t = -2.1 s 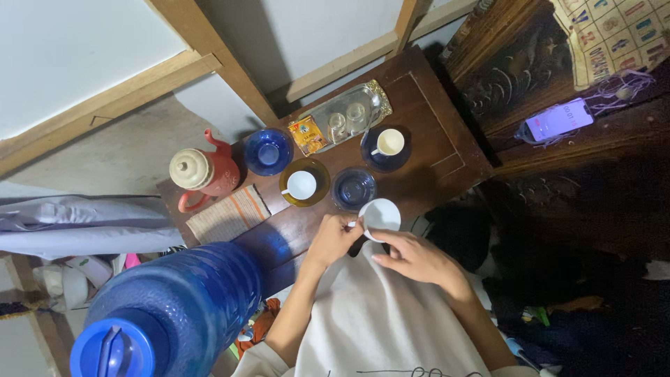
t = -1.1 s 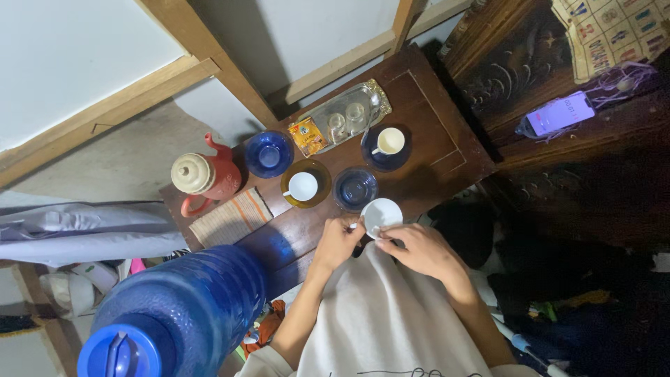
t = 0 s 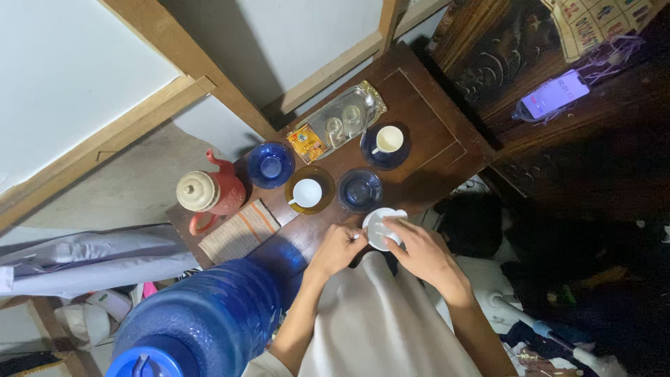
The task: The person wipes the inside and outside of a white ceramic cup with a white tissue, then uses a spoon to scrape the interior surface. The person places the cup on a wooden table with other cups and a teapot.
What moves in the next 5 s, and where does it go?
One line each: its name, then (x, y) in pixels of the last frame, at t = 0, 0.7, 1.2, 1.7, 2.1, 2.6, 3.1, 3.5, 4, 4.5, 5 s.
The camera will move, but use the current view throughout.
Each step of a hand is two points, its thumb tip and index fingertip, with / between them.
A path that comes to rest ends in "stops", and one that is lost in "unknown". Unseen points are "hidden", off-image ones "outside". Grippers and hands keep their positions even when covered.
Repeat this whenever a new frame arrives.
white ceramic cup: (383, 228) (368, 240) (371, 238) (373, 239) (377, 239) (373, 236) (372, 233) (375, 230) (371, 228) (370, 232) (367, 232)
white tissue: (389, 219) (370, 243) (368, 246) (372, 247) (369, 238) (363, 245) (361, 240) (370, 237) (368, 234) (368, 232) (369, 240)
left hand: (366, 233)/(357, 241) (349, 241)/(346, 244) (350, 237)/(344, 251) (355, 237)/(349, 250) (359, 244)/(354, 247) (353, 239)/(354, 247) (353, 236)/(354, 247) (353, 230)/(352, 244) (352, 233)/(353, 243) (353, 239)/(344, 253) (349, 236)/(344, 242)
right hand: (385, 238)/(385, 220) (381, 264)/(376, 250) (370, 272)/(366, 253) (374, 267)/(371, 254) (379, 264)/(358, 241) (374, 261)/(363, 250) (372, 258)/(360, 247) (367, 257)/(364, 246) (370, 253)/(363, 243) (367, 258)/(368, 235) (365, 259)/(374, 245)

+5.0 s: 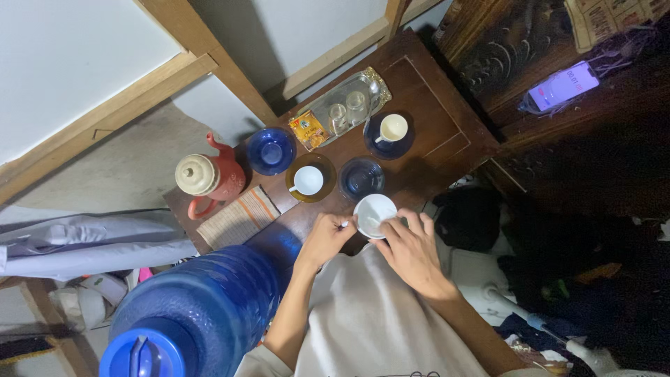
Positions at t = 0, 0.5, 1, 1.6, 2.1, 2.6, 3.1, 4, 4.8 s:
white ceramic cup: (375, 216) (378, 225) (379, 229) (378, 227) (380, 225) (383, 225) (385, 218) (379, 219) (372, 218)
left hand: (357, 219)/(351, 226) (358, 225)/(343, 236) (358, 234)/(345, 239) (358, 230)/(356, 235) (363, 232)/(360, 242) (367, 232)/(363, 242) (372, 230)/(364, 238) (362, 226)/(357, 235) (356, 223)/(350, 234)
right hand: (373, 242)/(383, 229) (396, 244)/(389, 232) (397, 251)/(391, 244) (395, 249)/(388, 243) (394, 245)/(387, 235) (386, 252)/(385, 239) (380, 244)/(370, 221) (388, 241)/(378, 234) (387, 241)/(371, 227)

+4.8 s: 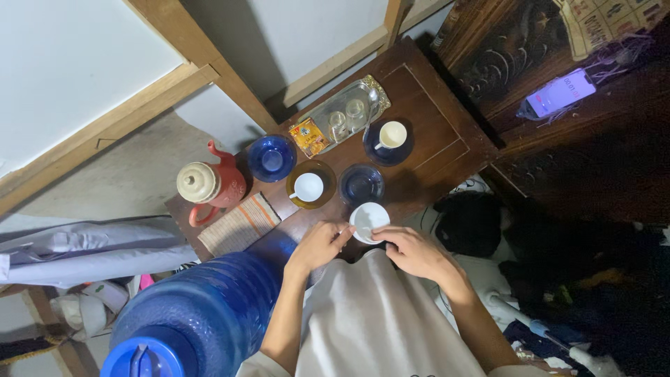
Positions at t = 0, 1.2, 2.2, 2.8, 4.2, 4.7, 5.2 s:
white ceramic cup: (370, 223) (368, 224) (373, 217) (376, 195) stops
white tissue: (365, 229) (369, 231) (395, 213) (392, 201) (363, 202) (231, 173) (218, 177)
left hand: (354, 227)/(348, 238) (350, 225)/(338, 238) (355, 222)/(354, 233) (367, 187)/(364, 195) (283, 235)/(279, 233) (223, 234)/(213, 227) (222, 237)/(215, 231)
right hand: (385, 246)/(369, 232) (379, 246)/(380, 237) (384, 211)/(384, 212) (384, 184)/(390, 186) (351, 174)/(351, 182) (222, 170)/(226, 163) (204, 166)/(207, 161)

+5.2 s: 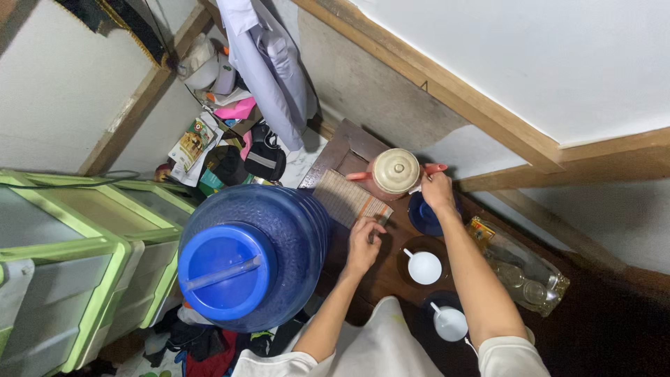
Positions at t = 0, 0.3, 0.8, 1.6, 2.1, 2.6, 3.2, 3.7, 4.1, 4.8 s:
white tissue: (418, 186) hidden hidden outside outside (474, 364) (470, 365) (468, 362) stops
red teapot with cream lid: (393, 176) (401, 174) (444, 285) (472, 353) (472, 345) (472, 347) (466, 347) (470, 357) (474, 357) (467, 351)
left hand: (375, 238)/(381, 231) (367, 253)/(375, 248) (386, 294)/(395, 299) (495, 349)/(469, 345) (494, 366)/(479, 359) outside/(478, 370) outside/(481, 363) outside/(501, 365) outside/(507, 375) outside
right hand: (425, 171)/(427, 167) (434, 175)/(437, 169) (479, 309)/(480, 306) outside (494, 376)/(493, 376) (482, 351)/(479, 356) (483, 352)/(480, 353) (483, 351)/(478, 354) stops

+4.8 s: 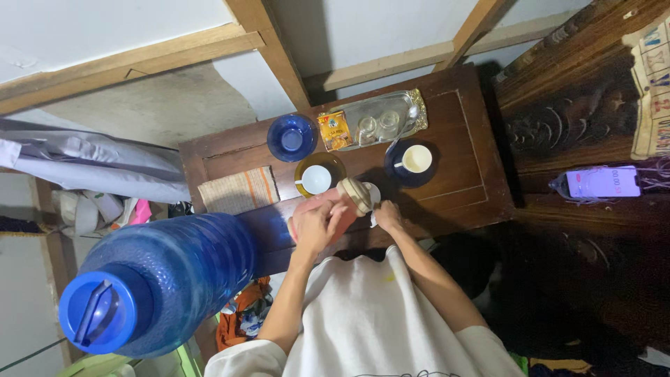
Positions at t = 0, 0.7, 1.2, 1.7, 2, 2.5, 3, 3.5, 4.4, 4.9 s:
white tissue: (374, 219) (374, 219) (373, 219) (373, 220) (375, 223) (374, 221) (376, 220) (381, 216) (284, 203) (222, 148)
red teapot with cream lid: (330, 212) (331, 210) (331, 209) (335, 202) (338, 207) (337, 204) (335, 201) (340, 206) (280, 200) (238, 157)
left hand: (343, 210)/(335, 211) (341, 214)/(337, 212) (342, 210)/(332, 215) (346, 208)/(331, 216) (347, 211)/(335, 217) (348, 210)/(336, 215) (350, 208)/(338, 212) (319, 205)/(306, 221) (205, 244)/(228, 232) (183, 202)/(188, 189)
right hand: (373, 202)/(377, 204) (372, 202)/(375, 207) (375, 202)/(376, 210) (375, 205)/(376, 209) (366, 210)/(374, 212) (373, 205)/(376, 210) (376, 204)/(378, 207) (382, 200)/(380, 204) (279, 181)/(278, 178) (216, 131)/(214, 127)

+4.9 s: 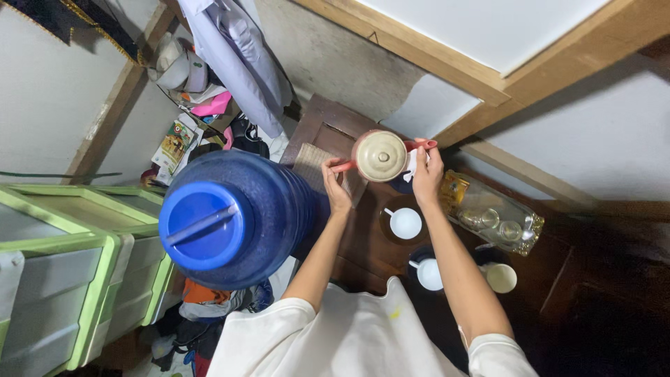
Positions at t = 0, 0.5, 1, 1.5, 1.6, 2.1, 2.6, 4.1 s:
white tissue: (412, 163) (396, 137) (396, 142) (451, 189) (445, 188) (434, 192) (438, 199) (438, 199)
red teapot with cream lid: (380, 158) (366, 136) (367, 137) stops
left hand: (328, 168)/(337, 159) (321, 138)/(327, 135) (323, 139)/(330, 136) (358, 180)/(352, 177) (367, 191)/(362, 187) (377, 213)/(377, 200) (383, 226)/(387, 214) (424, 269)/(433, 262)
right hand: (421, 147)/(417, 139) (400, 118)/(396, 115) (405, 130)/(411, 119) (462, 190)/(464, 178) (460, 187)/(459, 175) (453, 182)/(449, 179) (463, 220)/(470, 210) (490, 249)/(490, 255)

